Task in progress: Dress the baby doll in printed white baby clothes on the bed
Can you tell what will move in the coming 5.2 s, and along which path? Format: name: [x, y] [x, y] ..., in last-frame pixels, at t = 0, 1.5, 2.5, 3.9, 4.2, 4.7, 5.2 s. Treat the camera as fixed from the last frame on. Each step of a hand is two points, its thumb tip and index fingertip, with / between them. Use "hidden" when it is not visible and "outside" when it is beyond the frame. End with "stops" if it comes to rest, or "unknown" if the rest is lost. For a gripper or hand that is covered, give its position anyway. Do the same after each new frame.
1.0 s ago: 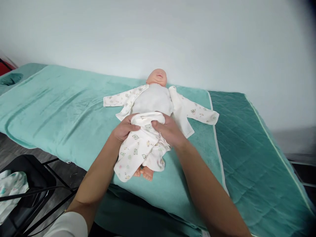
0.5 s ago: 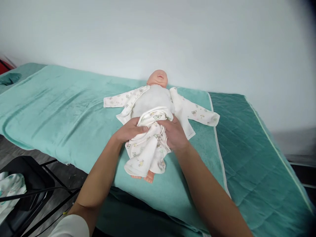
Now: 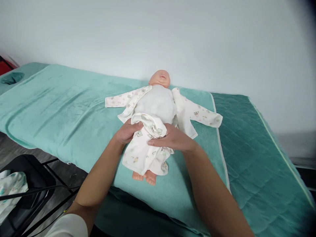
white printed baby pants: [147, 145] [147, 169] [145, 166] [146, 148] stops
left hand: [145, 123]/[150, 123] [141, 183]/[141, 165] [134, 178]/[135, 161] [128, 135]/[127, 131] [127, 139]/[127, 134] [123, 117]/[123, 113] [135, 102]/[138, 96]
right hand: [149, 142]/[145, 135] [150, 146]/[145, 147] [148, 148]/[154, 152] [147, 139]/[148, 139] [157, 127]/[154, 129] [180, 111]/[178, 108] [179, 108]/[183, 108]

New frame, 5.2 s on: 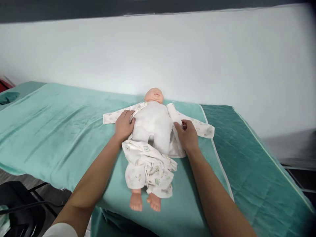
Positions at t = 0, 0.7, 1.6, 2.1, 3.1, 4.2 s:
white printed baby pants: [149, 167] [149, 167] [149, 167] [149, 167] [146, 175] [153, 171]
white printed baby shirt: [177, 125] [179, 128] [180, 123] [181, 126] [191, 132] [191, 132]
left hand: [134, 119]/[136, 112] [115, 120]/[114, 121] [130, 119]/[133, 111] [128, 113]/[127, 108] [133, 159]/[132, 153] [138, 156]/[142, 149]
right hand: [175, 123]/[178, 122] [187, 129]/[188, 132] [172, 128]/[169, 123] [172, 130]/[174, 117] [148, 176]/[150, 164] [160, 149]/[154, 152]

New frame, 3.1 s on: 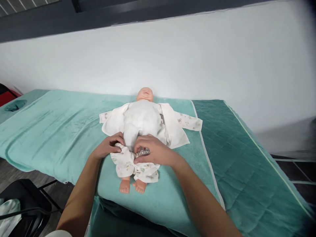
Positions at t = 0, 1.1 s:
left hand: [122, 151]/[123, 147] [125, 147]/[129, 141]
right hand: [134, 164]/[136, 154] [142, 139]/[139, 143]

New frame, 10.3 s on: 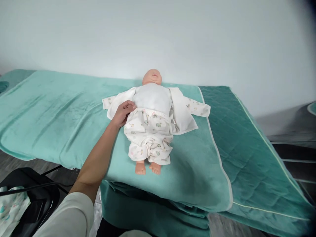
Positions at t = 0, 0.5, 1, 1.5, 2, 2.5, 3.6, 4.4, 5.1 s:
left hand: [137, 107]/[134, 107] [136, 108]/[133, 107] [138, 110]/[135, 109] [138, 113]/[136, 112] [146, 109]/[143, 111] [137, 89]/[133, 93] [138, 106]/[137, 106] [137, 103]/[135, 100] [142, 103]/[143, 103]

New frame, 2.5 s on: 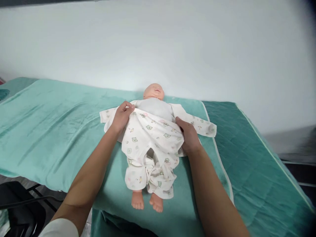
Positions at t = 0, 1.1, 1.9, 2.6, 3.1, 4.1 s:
white printed baby pants: [151, 151] [150, 155] [152, 154] [151, 159] [151, 158] [153, 149]
left hand: [136, 107]/[133, 111] [137, 123]/[136, 123] [136, 120]/[135, 116] [142, 122]/[143, 122] [141, 119]/[143, 119] [144, 106]/[143, 108]
right hand: [174, 118]/[177, 128] [168, 131]/[168, 127] [172, 127]/[175, 123] [165, 128]/[169, 127] [164, 128]/[168, 126] [164, 109]/[166, 113]

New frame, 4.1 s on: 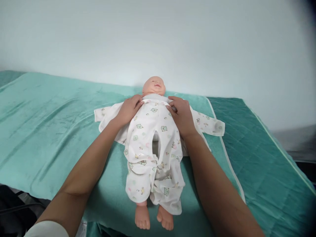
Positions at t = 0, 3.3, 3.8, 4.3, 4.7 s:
left hand: [144, 102]/[142, 105] [141, 119]/[142, 117] unknown
right hand: [166, 106]/[168, 110] [168, 121]/[167, 121] [164, 122]/[165, 121] [169, 119]/[169, 122] [179, 150]/[180, 137]

